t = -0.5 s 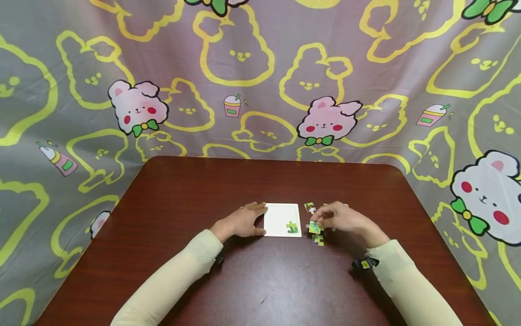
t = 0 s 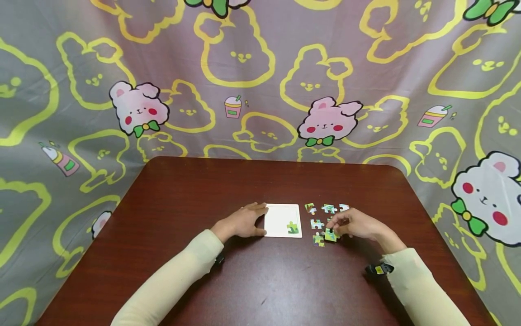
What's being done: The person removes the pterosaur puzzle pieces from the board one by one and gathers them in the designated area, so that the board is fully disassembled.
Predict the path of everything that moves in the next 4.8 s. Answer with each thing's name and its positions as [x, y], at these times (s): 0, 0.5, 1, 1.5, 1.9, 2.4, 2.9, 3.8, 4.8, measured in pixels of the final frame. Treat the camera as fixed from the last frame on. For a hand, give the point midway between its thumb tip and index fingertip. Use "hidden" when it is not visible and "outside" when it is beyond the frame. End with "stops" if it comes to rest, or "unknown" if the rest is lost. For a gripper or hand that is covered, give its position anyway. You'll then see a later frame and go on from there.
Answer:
green corner puzzle piece: [293, 228] [293, 228] [293, 228] [293, 228] [293, 228] [293, 228] [291, 226] [292, 226] [310, 224]
right hand: [331, 232] [337, 237] [336, 236] [322, 227] [305, 223] [292, 224] [292, 225] [292, 224] [310, 220]

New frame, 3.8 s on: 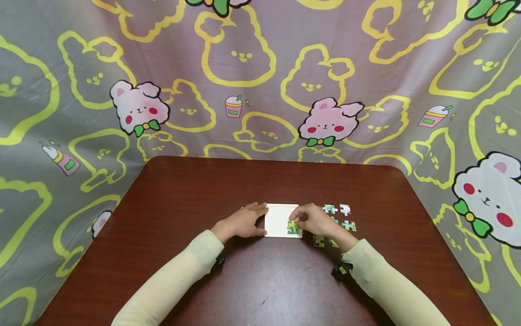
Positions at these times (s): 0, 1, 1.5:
green corner puzzle piece: [293, 227] [312, 225] [328, 228]
right hand: [293, 225] [312, 221] [329, 223]

